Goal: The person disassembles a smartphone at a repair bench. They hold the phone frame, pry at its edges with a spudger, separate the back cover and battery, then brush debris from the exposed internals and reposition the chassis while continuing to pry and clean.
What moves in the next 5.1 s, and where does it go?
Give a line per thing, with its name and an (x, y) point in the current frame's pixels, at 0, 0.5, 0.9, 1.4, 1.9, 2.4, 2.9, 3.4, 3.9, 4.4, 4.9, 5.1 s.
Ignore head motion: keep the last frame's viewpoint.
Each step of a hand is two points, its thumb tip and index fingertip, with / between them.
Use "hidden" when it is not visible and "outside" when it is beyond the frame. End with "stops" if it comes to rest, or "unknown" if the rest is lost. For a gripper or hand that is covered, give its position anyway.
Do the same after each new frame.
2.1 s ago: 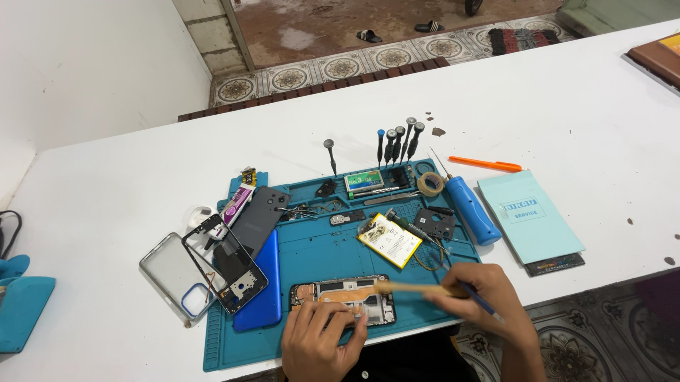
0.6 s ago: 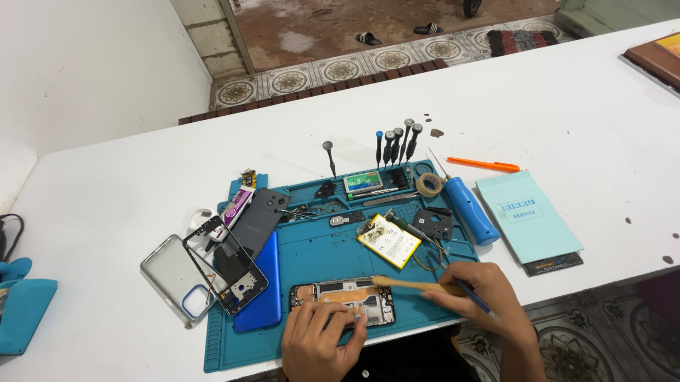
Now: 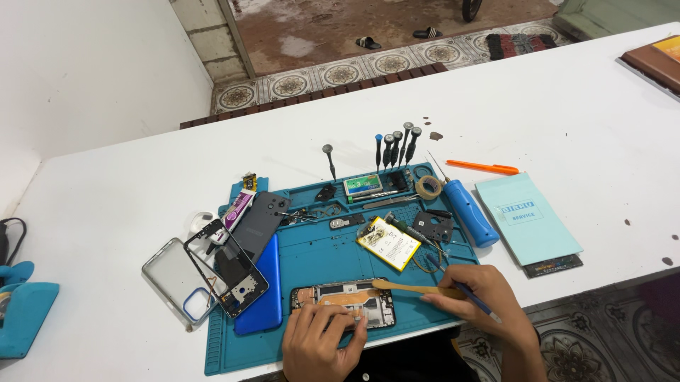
opened smartphone chassis: (342, 302) (343, 305) (342, 306) (322, 288) (305, 288) (319, 298) (316, 303) (314, 309) stops
wooden toothbrush: (420, 289) (420, 297) (419, 293) (420, 290) (420, 287) (422, 292) (387, 307) (391, 311) (391, 332) (391, 332) (393, 294) (389, 319)
thin blue pry tool: (477, 300) (478, 301) (477, 300) (482, 301) (479, 300) (480, 305) (438, 314) (439, 316) (440, 325) (440, 324) (440, 308) (435, 317)
left hand: (362, 322)/(350, 324) (364, 323)/(341, 301) (382, 330)/(333, 273) (341, 299)/(307, 293) (290, 282)/(301, 266) (294, 287)/(303, 266) (271, 293)/(296, 269) (269, 297)/(290, 279) stops
right hand: (426, 300)/(449, 300) (429, 307)/(447, 303) (427, 303)/(449, 305) (429, 298)/(445, 302) (428, 299)/(449, 300) (440, 304)/(451, 297) (402, 319)/(420, 316) (403, 323)/(426, 324) (406, 339)/(422, 335) (403, 338)/(423, 335) (404, 306)/(424, 309) (400, 327)/(422, 329)

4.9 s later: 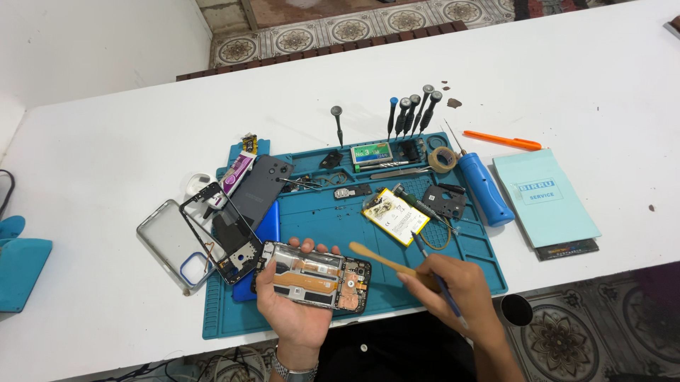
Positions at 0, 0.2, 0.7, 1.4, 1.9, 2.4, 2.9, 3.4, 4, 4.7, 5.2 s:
wooden toothbrush: (393, 265) (387, 290) (389, 298) (394, 271) (393, 272) (391, 275) (391, 288) (395, 304) stops
thin blue pry tool: (440, 281) (434, 290) (436, 295) (441, 282) (439, 281) (437, 282) (438, 289) (445, 298) stops
left hand: (271, 260)/(294, 246) (271, 260)/(294, 246) (273, 262)/(295, 247) (273, 260)/(295, 247) (274, 258)/(295, 245) (273, 258)/(294, 245) (274, 257)/(294, 244) (274, 262)/(295, 248) (268, 263)/(293, 249) (258, 269)/(287, 250) (258, 269)/(287, 249)
right hand: (403, 277)/(423, 282) (398, 298)/(420, 300) (398, 306)/(420, 303) (402, 285)/(425, 291) (400, 286)/(420, 292) (399, 288)/(426, 292) (400, 299)/(421, 301) (405, 313)/(428, 310) (409, 313)/(431, 309) stops

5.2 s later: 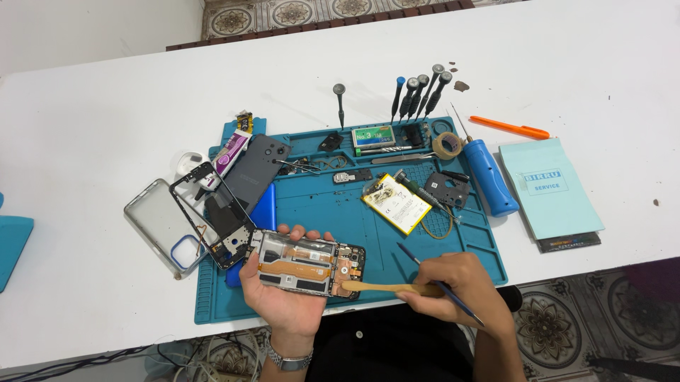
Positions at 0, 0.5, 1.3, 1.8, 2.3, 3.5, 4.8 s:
wooden toothbrush: (392, 288) (394, 270) (390, 277) (386, 275) (391, 276) (387, 276) (388, 267)
left hand: (252, 252)/(282, 232) (255, 251)/(284, 232) (237, 258)/(269, 235) (260, 247)/(286, 229) (242, 253)/(274, 232) (251, 253)/(283, 230) (269, 246)/(299, 229)
right hand: (402, 297)/(427, 293) (400, 278)/(428, 284) (398, 287)/(425, 288) (394, 286)/(421, 287) (399, 286)/(428, 289) (396, 286)/(423, 287) (398, 279)/(420, 283)

